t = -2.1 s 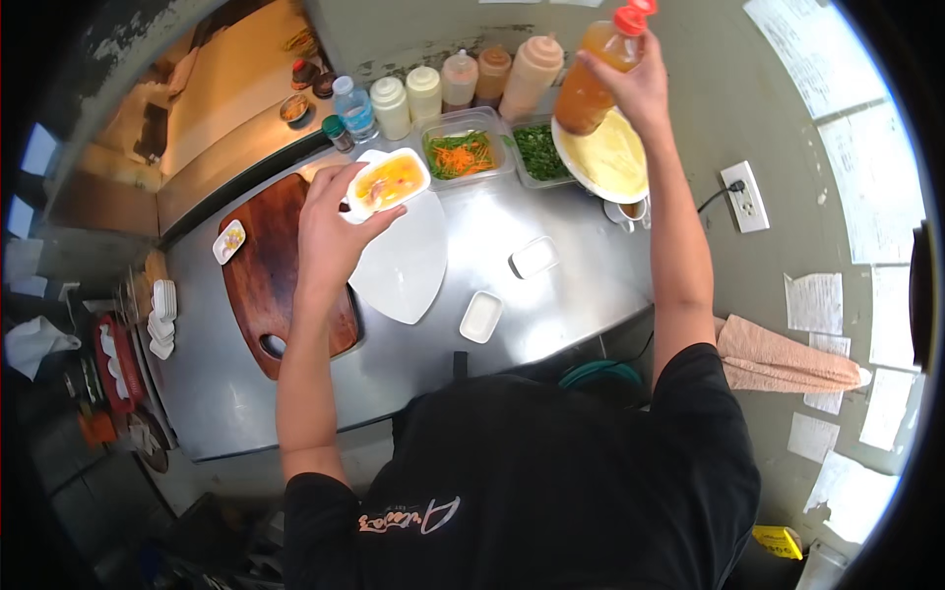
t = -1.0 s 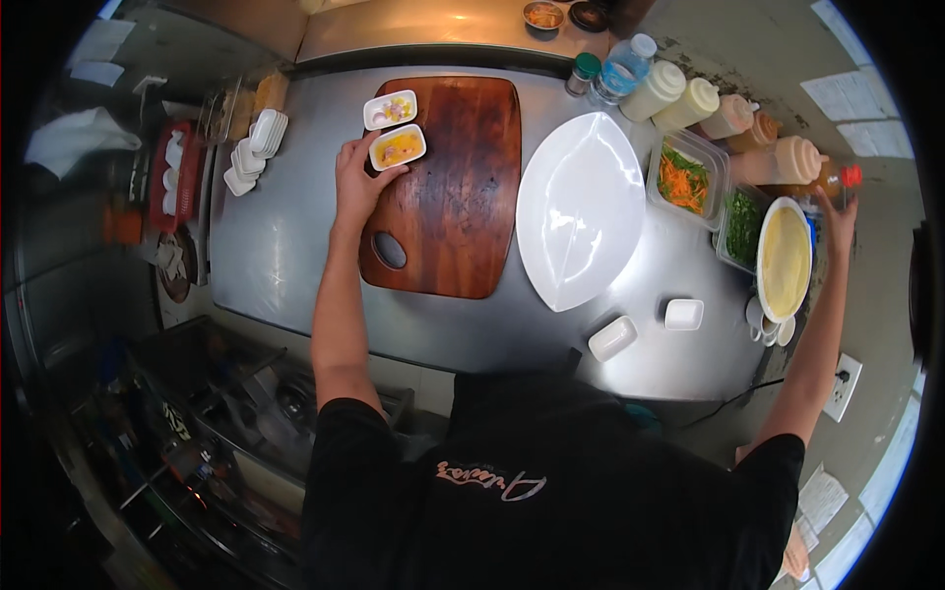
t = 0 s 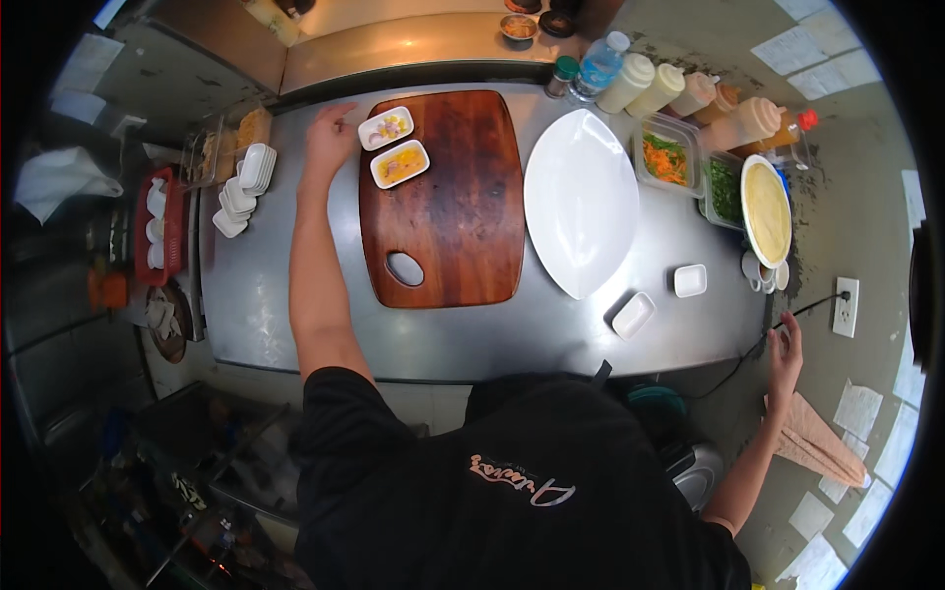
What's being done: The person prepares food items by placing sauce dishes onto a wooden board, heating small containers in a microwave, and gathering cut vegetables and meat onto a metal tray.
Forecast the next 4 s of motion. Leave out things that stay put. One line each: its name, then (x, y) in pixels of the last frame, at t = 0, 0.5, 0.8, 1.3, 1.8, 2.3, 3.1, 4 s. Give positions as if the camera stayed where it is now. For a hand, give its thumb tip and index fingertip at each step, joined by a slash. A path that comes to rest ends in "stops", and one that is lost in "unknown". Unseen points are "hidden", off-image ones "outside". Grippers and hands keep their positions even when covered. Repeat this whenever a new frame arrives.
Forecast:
stainless steel fridge door: hidden hidden hidden hidden hidden hidden (626, 359) (638, 385)
left hand: (344, 122)/(351, 107) (410, 304)/(404, 298) (417, 389)/(415, 390) (333, 317)/(322, 307) (334, 315)/(320, 305) (361, 331)/(352, 316) (356, 319)/(348, 303) (337, 310)/(328, 284)
right hand: (774, 332)/(787, 313) (706, 346)/(717, 327) (637, 333)/(638, 328) (519, 416)/(524, 412) (486, 441)/(490, 434) (467, 360)/(462, 353) (586, 365)/(609, 377) (616, 287)/(622, 285)

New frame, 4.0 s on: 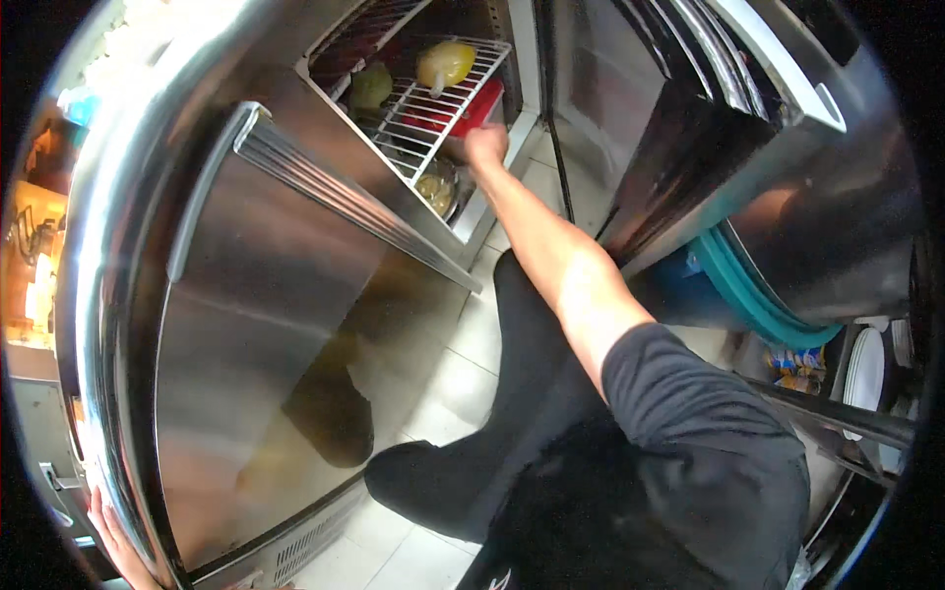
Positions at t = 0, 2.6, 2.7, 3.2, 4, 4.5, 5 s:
small white rectangular dish: hidden hidden hidden hidden (267, 363) (499, 249) (493, 210)
red plastic lid: (461, 109) outside hidden hidden hidden hidden hidden

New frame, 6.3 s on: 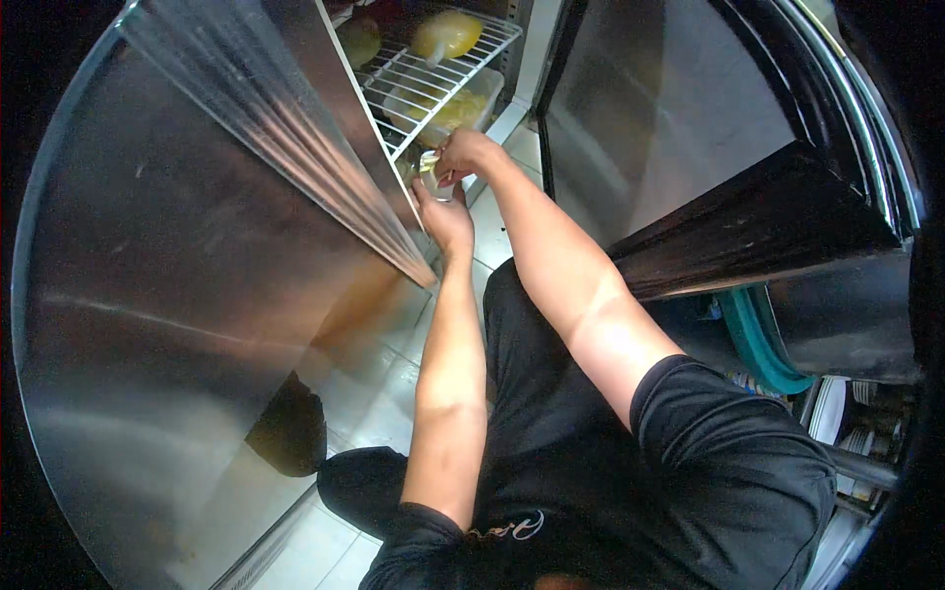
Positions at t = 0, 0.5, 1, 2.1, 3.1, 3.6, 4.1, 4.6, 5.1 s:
small white rectangular dish: (436, 174) (439, 174) (429, 178) (437, 178) (442, 173) (426, 179) (441, 173) (494, 235) (389, 465)
pale yellow vegetable strip: hidden hidden hidden hidden hidden hidden (452, 148) outside hidden
left hand: (457, 185)/(415, 175) (458, 177)/(418, 167) (451, 181)/(410, 173) (460, 181)/(418, 173) (464, 183)/(421, 171) (453, 185)/(411, 176) (464, 186)/(420, 173) (513, 261)/(471, 220) (415, 502)/(360, 437)
right hand: (443, 182)/(439, 170) (439, 170)/(428, 156) (437, 165)/(430, 158) (450, 165)/(441, 150) (443, 139)/(447, 126) (448, 145)/(450, 140) (454, 144)/(461, 138) (538, 566)/(500, 555) unknown

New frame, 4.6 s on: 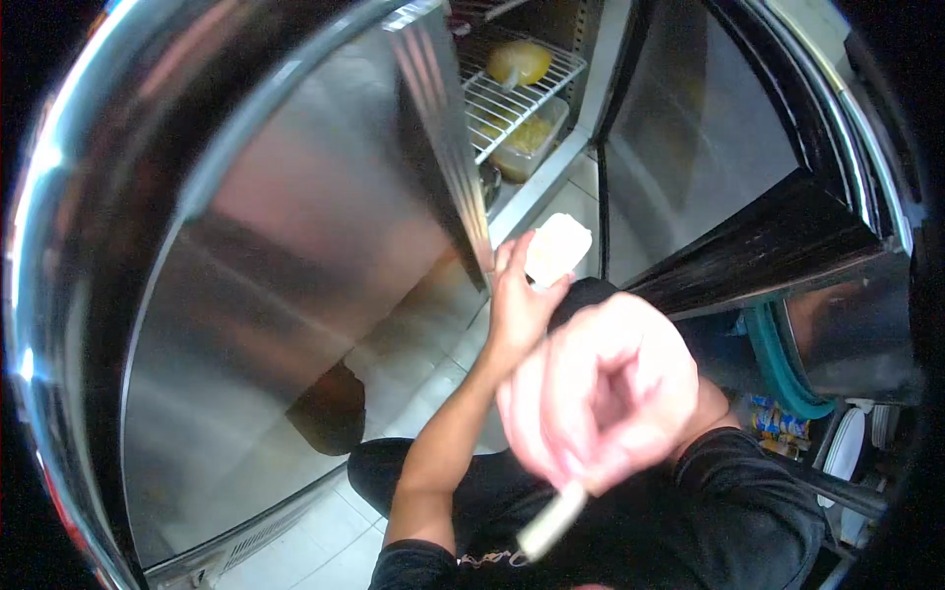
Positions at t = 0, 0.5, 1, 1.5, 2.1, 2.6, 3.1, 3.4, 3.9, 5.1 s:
small white rectangular dish: (557, 249) (446, 430) hidden hidden hidden hidden hidden hidden hidden hidden
red plastic lid: hidden hidden hidden hidden (594, 167) (580, 170) (528, 121) hidden hidden hidden
left hand: (571, 274)/(538, 234) (461, 472)/(423, 403) unknown
right hand: (592, 490)/(568, 463) (706, 174)/outside unknown

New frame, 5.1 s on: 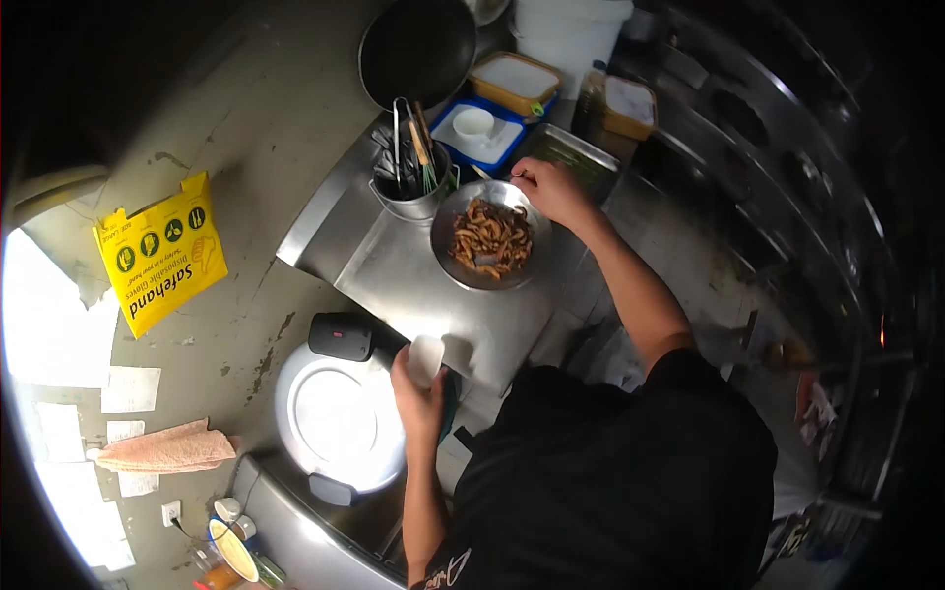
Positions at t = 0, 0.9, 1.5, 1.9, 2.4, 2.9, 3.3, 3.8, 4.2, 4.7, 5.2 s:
small white rectangular dish: (425, 358) (440, 342) hidden hidden hidden hidden hidden hidden hidden hidden hidden
white lid with yellow rim: (517, 75) (517, 75) (520, 70) (525, 54) (525, 58) (530, 68) stops
white lid with blue rim: (478, 139) (478, 139) (477, 134) (471, 132) (475, 112) (482, 127) (489, 122) (493, 115) (485, 126) (494, 114) (540, 60)
blue plastic container: (480, 159) (480, 159) (480, 159) (480, 159) (480, 159) (480, 159) (480, 159) (489, 152) (485, 160) (492, 147) (548, 94)
left hand: (441, 373)/(404, 350) (468, 340)/(421, 324) (515, 167)/(507, 156) (501, 152)/(496, 145) (493, 133)/(488, 125) (502, 163)/(500, 154) (504, 165)/(504, 159) (485, 164)/(465, 156) (454, 178)/(438, 178) (460, 178)/(439, 172) (513, 96)/(509, 112)
right hand: (513, 183)/(517, 175) (470, 135)/(469, 119) (527, 99)/(522, 93) (538, 66)/(536, 62) (531, 72)/(532, 69) (527, 101)/(525, 96) (525, 110)/(520, 107) (510, 137)/(504, 125) (491, 129)/(489, 118) (496, 138)/(493, 130) (545, 77)/(543, 77)

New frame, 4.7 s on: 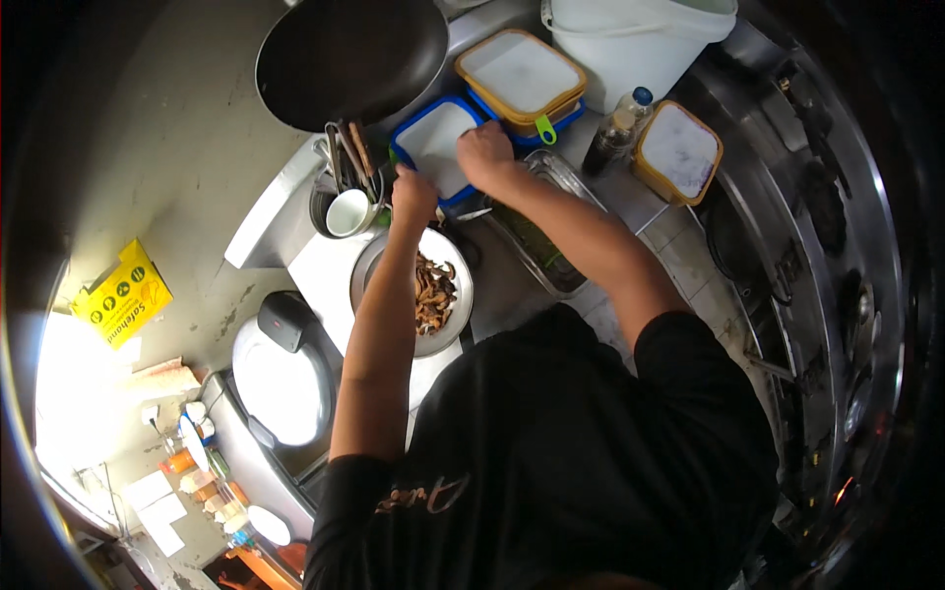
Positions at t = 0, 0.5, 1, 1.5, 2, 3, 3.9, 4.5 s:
white lid with yellow rim: (520, 72) (528, 69) (563, 70) (527, 76) (522, 76) (506, 94) (484, 100) (451, 132)
yellow plastic container: (520, 106) (535, 102) (568, 92) (535, 95) (530, 94) (510, 110) (488, 115) (459, 151)
green measuring scoop: (546, 130) (560, 129) (584, 131) (545, 131) (544, 131) (520, 151) (506, 155) (456, 196)
white lid with blue rim: (443, 147) (474, 115) (474, 115) (474, 115) (474, 115) (447, 139) (440, 155) (488, 179)
blue plastic container: (450, 174) (499, 156) (499, 156) (499, 156) (499, 156) (472, 170) (460, 182) (486, 189)
left hand: (428, 183)/(409, 168) (514, 99)/(509, 116) (538, 102)/(539, 107) (508, 108)/(508, 113) (501, 110)/(506, 114) (466, 171)/(449, 158) (429, 187)/(409, 170) (440, 186)/(425, 175)
right hand: (475, 150)/(477, 136) (575, 78)/(575, 77) (598, 98)/(601, 94) (562, 93)/(564, 95) (559, 85)/(559, 94) (550, 101)/(543, 107) (530, 98)/(525, 104) (491, 136)/(496, 138)

